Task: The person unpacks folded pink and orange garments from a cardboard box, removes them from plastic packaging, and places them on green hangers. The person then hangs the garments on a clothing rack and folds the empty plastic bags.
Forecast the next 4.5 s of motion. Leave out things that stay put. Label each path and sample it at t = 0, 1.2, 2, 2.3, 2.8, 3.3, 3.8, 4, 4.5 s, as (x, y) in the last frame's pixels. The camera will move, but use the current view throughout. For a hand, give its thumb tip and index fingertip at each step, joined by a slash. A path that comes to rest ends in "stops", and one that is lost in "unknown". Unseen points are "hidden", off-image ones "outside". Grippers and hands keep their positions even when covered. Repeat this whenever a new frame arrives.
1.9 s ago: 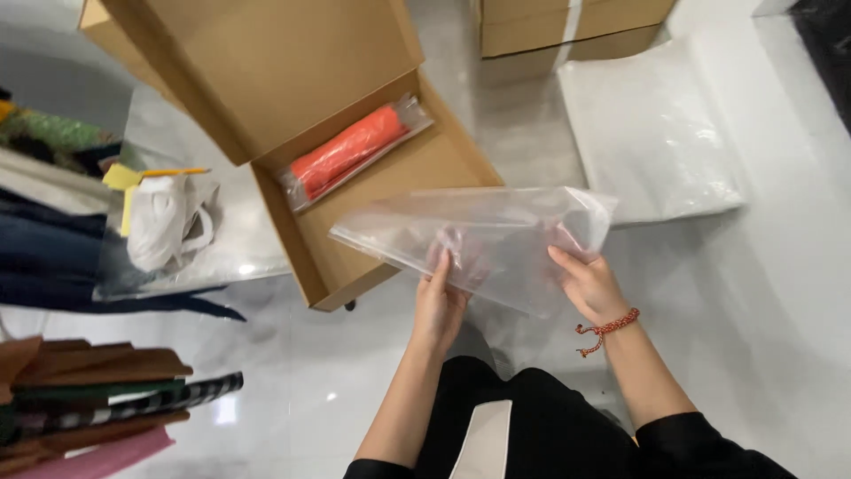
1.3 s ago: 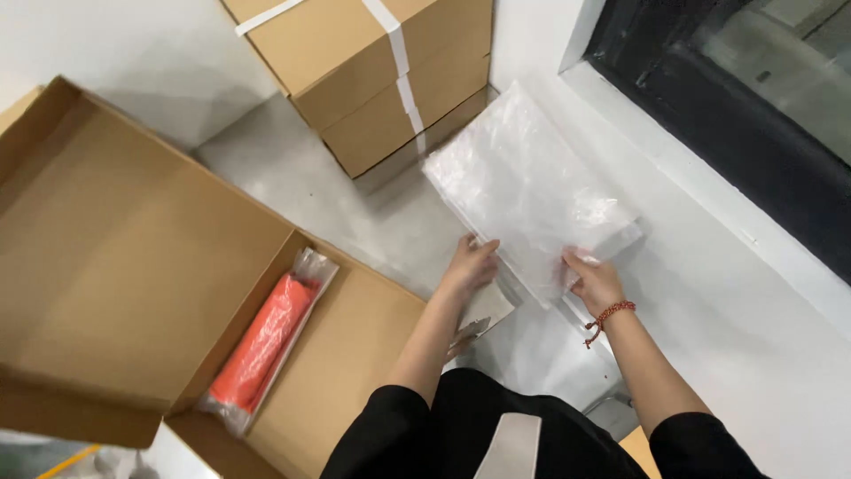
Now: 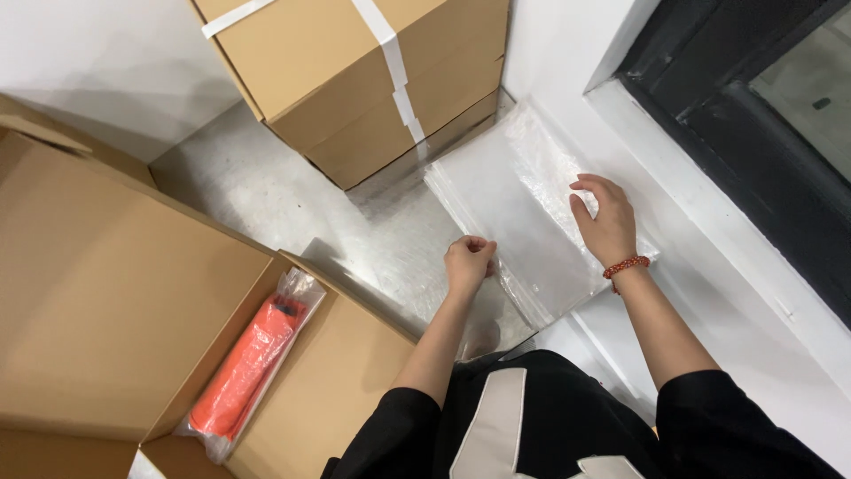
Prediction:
clear plastic bag: (525, 220) (534, 219) (538, 216) (539, 217) (538, 219) (537, 214) (537, 215) (535, 216) (539, 196)
left hand: (494, 244)/(487, 247) (555, 209)/(560, 176) (533, 169)/(535, 142) (525, 164)/(526, 136) (542, 168)/(532, 130) (544, 172)/(534, 131) (525, 160)/(523, 137) (493, 177)/(495, 156) (370, 304)/(355, 290)
right hand: (573, 197)/(574, 187) (544, 224)/(556, 188) (551, 210)/(563, 177) (551, 211)/(563, 178) (532, 228)/(574, 180) (533, 292)/(586, 226) (539, 309)/(586, 235) (542, 312)/(584, 239) (524, 249)/(535, 227)

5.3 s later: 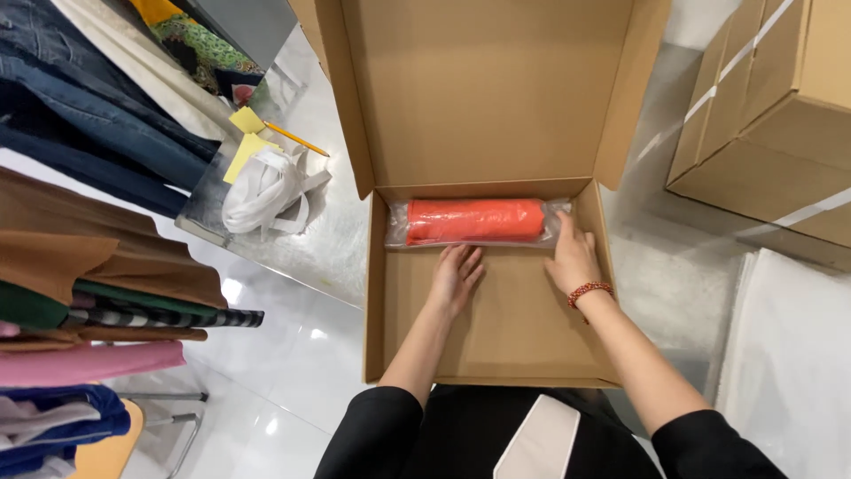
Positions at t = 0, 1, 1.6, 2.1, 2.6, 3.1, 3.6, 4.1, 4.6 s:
clear plastic zip bag: (479, 224) (467, 258) (449, 333) (428, 392) (427, 396) (444, 395) (431, 395) (430, 401) (413, 447)
left hand: (465, 246)/(457, 242) (479, 259)/(478, 264) (452, 396)/(447, 384) (381, 466)/(387, 462) (290, 443)/(299, 438) (327, 463)/(325, 472) (311, 473)/outside (292, 450)/(284, 467) outside
right hand: (546, 261)/(558, 213) (559, 292)/(583, 265) (526, 424)/(563, 393) outside outside (331, 458)/(330, 462) (379, 462)/(370, 477) outside outside

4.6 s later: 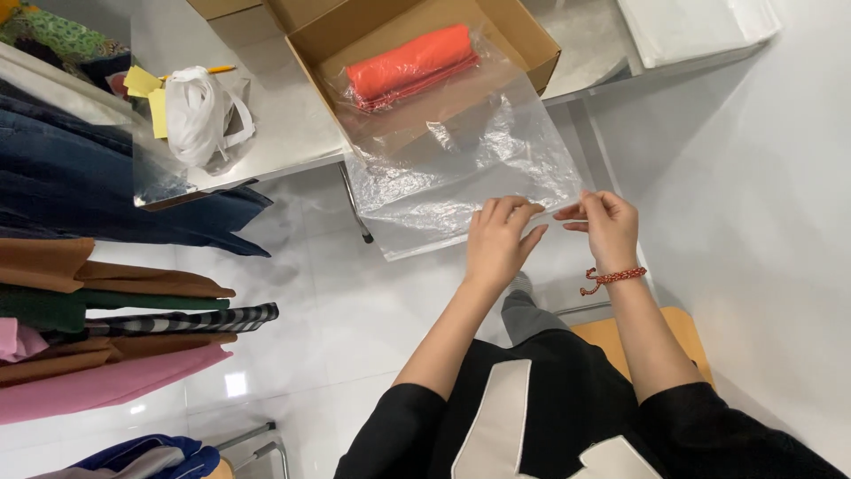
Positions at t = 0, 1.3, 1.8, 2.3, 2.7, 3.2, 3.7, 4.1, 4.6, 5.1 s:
clear plastic zip bag: (455, 149) (456, 147) (458, 126) (452, 131) (476, 123) (465, 142) (499, 112) (496, 42) (433, 29) (365, 9)
orange polo shirt with navy collar: (411, 67) (411, 67) (411, 67) (411, 67) (411, 67) (411, 67) (403, 48) (401, 10) outside outside
left hand: (542, 225)/(538, 211) (381, 226)/(383, 242) (360, 175)/(383, 146) (355, 182)/(363, 104) (366, 205)/(366, 136) (323, 57)/(344, 19) (318, 5)/outside outside (248, 7)/(253, 19) (219, 63)/(235, 79)
right hand: (582, 194)/(583, 214) (585, 194)/(583, 212) (521, 183)/(524, 180) (475, 187)/(482, 183) (414, 127)/(420, 126) (408, 90)/(390, 77) (398, 49)/(385, 42) (412, 44)/(389, 42) (431, 10)/(416, 9) outside

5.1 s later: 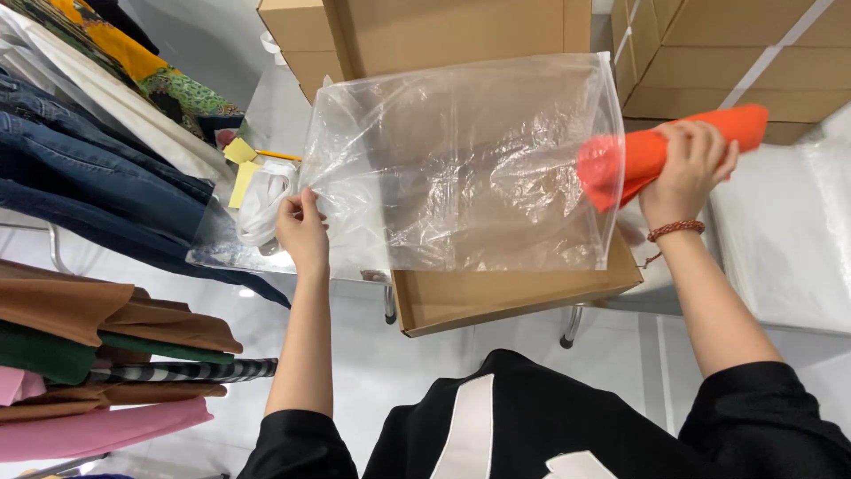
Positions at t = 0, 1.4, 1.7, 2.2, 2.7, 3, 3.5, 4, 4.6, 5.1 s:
clear plastic zip bag: (459, 166) (458, 241) stops
orange polo shirt with navy collar: (665, 153) (407, 378) (390, 461) outside outside outside outside outside outside (351, 469)
left hand: (305, 191)/(315, 205) (440, 390)/(398, 320) (372, 442)/(327, 392) outside/(337, 468) outside/(348, 457) outside/(332, 445) (352, 467)/(366, 444) outside/(359, 459) outside/(320, 462) outside/(328, 474)
right hand: (663, 164)/(659, 133) (410, 324)/(427, 287) (406, 406)/(430, 353) (340, 458)/(352, 428) outside/(345, 438) outside/(339, 457) outside/(367, 433) (360, 458)/(365, 430) (390, 431)/(385, 414) (403, 409)/(390, 400)

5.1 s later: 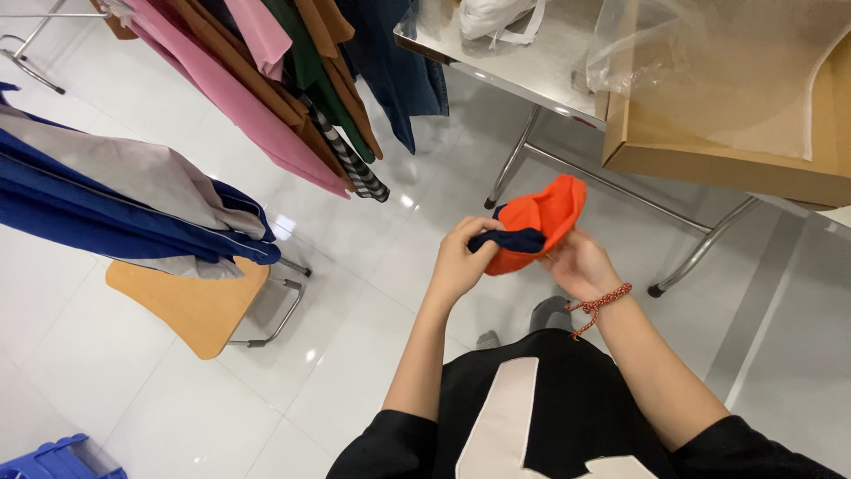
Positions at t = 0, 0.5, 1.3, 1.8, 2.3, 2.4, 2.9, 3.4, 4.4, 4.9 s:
orange polo shirt with navy collar: (532, 229) (493, 266) (416, 186) (350, 90) outside outside (270, 20) (263, 38) (353, 183) (378, 199)
green plastic hanger: hidden hidden outside outside outside outside outside outside (432, 21) (460, 167)
left hand: (495, 243)/(506, 228) (508, 214)/(527, 206) (395, 167)/(395, 157) (238, 82)/(247, 70) outside outside outside (198, 17)/(206, 15) (302, 162)/(310, 155) (342, 168)/(350, 156)
right hand: (557, 225)/(546, 215) (523, 242)/(520, 201) (419, 145)/(414, 139) outside outside outside outside outside outside/(502, 34) (387, 101)/(410, 106)

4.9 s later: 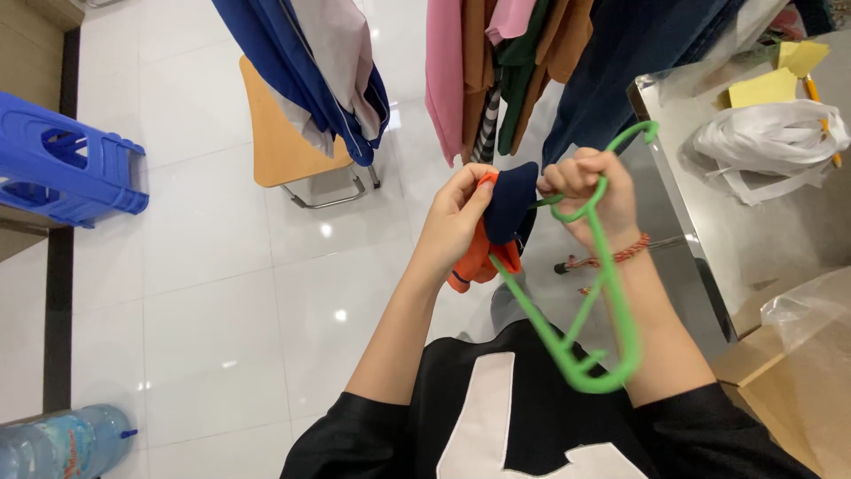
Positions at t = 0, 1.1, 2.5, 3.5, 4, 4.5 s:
orange polo shirt with navy collar: (492, 233) (518, 211) (543, 201) (481, 205) (484, 210) (480, 200)
green plastic hanger: (585, 273) (574, 163) (578, 148) (440, 132) (421, 156) (391, 147)
left hand: (489, 186)/(505, 182) (410, 181)/(417, 159) (506, 183)/(496, 184) (358, 133)/(364, 128) (343, 173)/(357, 160) (338, 173)/(345, 166)
right hand: (581, 159)/(595, 181) (654, 111)/(649, 148) (585, 118)/(576, 127) (608, 184)/(585, 206) (628, 141)/(613, 162) (640, 174)/(642, 179)

